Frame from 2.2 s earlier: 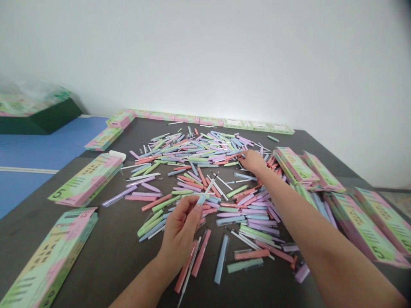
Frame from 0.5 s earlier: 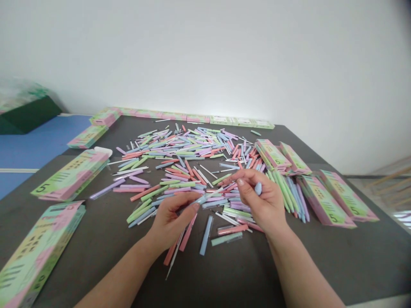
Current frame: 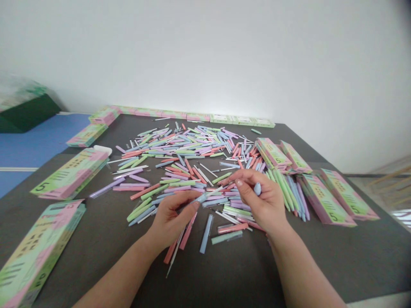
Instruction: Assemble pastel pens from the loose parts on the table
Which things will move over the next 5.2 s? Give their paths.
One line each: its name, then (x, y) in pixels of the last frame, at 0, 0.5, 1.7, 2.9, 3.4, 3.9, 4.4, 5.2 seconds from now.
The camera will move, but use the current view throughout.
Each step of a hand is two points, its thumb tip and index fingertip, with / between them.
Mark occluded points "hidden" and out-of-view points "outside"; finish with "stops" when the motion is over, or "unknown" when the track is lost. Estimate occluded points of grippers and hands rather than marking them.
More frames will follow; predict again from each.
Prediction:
light blue pen barrel: (258, 188) (246, 193) (249, 178) (219, 191) (216, 198) (219, 193) (216, 198) (219, 193)
white pen refill: (222, 189) (215, 193) (212, 193) hidden hidden hidden hidden hidden
left hand: (198, 203)/(205, 197) (199, 204)/(206, 198) (200, 202)/(205, 197) (201, 204)/(208, 198) (205, 208)/(209, 200) (203, 204)/(207, 198) stops
right hand: (236, 182)/(229, 182) (226, 188)/(221, 186) (263, 164)/(253, 174) (221, 188)/(221, 187) (219, 188)/(231, 204) (226, 193)/(221, 183) (220, 191)/(228, 208) (226, 195)/(224, 190)

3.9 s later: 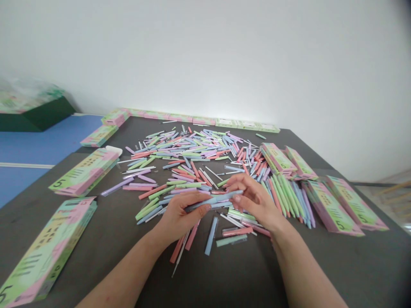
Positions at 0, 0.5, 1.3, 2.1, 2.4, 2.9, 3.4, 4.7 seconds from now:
right hand: (233, 196)/(227, 186) (226, 194)/(234, 211) (233, 198)/(231, 193) (227, 190)/(233, 208) (229, 196)/(227, 190) (228, 194)/(237, 208) (228, 200)/(225, 196) (227, 198)/(230, 205)

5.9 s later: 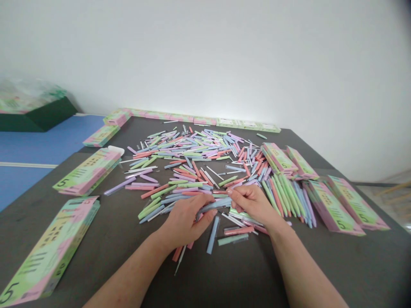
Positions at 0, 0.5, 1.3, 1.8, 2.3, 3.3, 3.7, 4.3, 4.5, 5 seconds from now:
right hand: (227, 192)/(235, 211) (227, 186)/(237, 209) (226, 183)/(237, 210) (223, 185)/(233, 212) (224, 196)/(223, 195) (223, 191)/(229, 209) (223, 198)/(222, 197) (223, 199)/(221, 196) (223, 194)/(228, 207) (223, 197)/(223, 194)

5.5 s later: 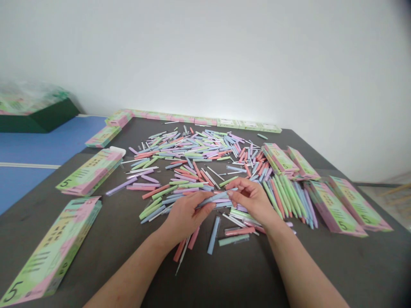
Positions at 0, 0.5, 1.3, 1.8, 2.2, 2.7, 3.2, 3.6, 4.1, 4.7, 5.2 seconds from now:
light blue pen barrel: (225, 193) (224, 195) (225, 193) (222, 198) (224, 195) (222, 199) (226, 193) (225, 192) (230, 188) (257, 184) (237, 190)
right hand: (226, 193)/(227, 192) (226, 195)/(225, 194) (228, 195)/(226, 189) (227, 191)/(233, 207) (229, 191)/(225, 195) (224, 193)/(231, 207) (227, 190)/(226, 194) (226, 192)/(224, 191) (232, 188)/(229, 187) (258, 171)/(254, 180) (224, 191)/(224, 195)

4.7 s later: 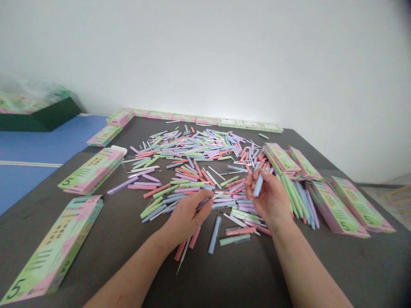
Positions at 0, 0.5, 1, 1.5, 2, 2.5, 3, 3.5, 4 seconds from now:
light blue pen front section: (208, 199) (209, 203) (197, 192) (186, 182) (190, 183) (186, 181) (196, 185) (207, 200) (208, 204)
light blue pen barrel: (258, 184) (238, 189) (236, 183) hidden hidden hidden hidden hidden hidden
white pen refill: (218, 196) (219, 198) (204, 186) (189, 175) (193, 175) (189, 173) (201, 178) (216, 195) (218, 200)
light blue pen barrel: hidden hidden hidden hidden hidden (210, 188) (218, 182) (248, 181) (243, 184)
right hand: (259, 171)/(255, 180) (226, 191)/(226, 194) (236, 189)/(232, 174) (235, 189)/(233, 178) (213, 188)/(207, 187) (211, 190)/(211, 191) (220, 190)/(217, 183) (243, 184)/(244, 182) (238, 190)/(240, 184)

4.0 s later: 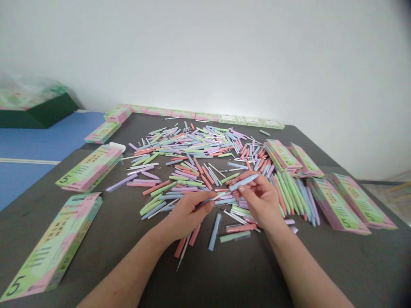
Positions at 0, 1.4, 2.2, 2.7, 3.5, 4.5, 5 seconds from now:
light blue pen barrel: (244, 181) (226, 199) (221, 202) (223, 198) (224, 198) (221, 197) (219, 197)
left hand: (214, 203)/(221, 203) (215, 208)/(219, 200) (213, 208)/(216, 201) (211, 205)/(214, 199) (210, 205)/(213, 200) (209, 204)/(213, 198) (208, 203)/(213, 197)
right hand: (239, 187)/(241, 181) (219, 202)/(223, 205) (225, 197)/(230, 211) (227, 200)/(225, 196) (223, 205)/(223, 194) (225, 198)/(224, 195) (224, 195)/(222, 200)

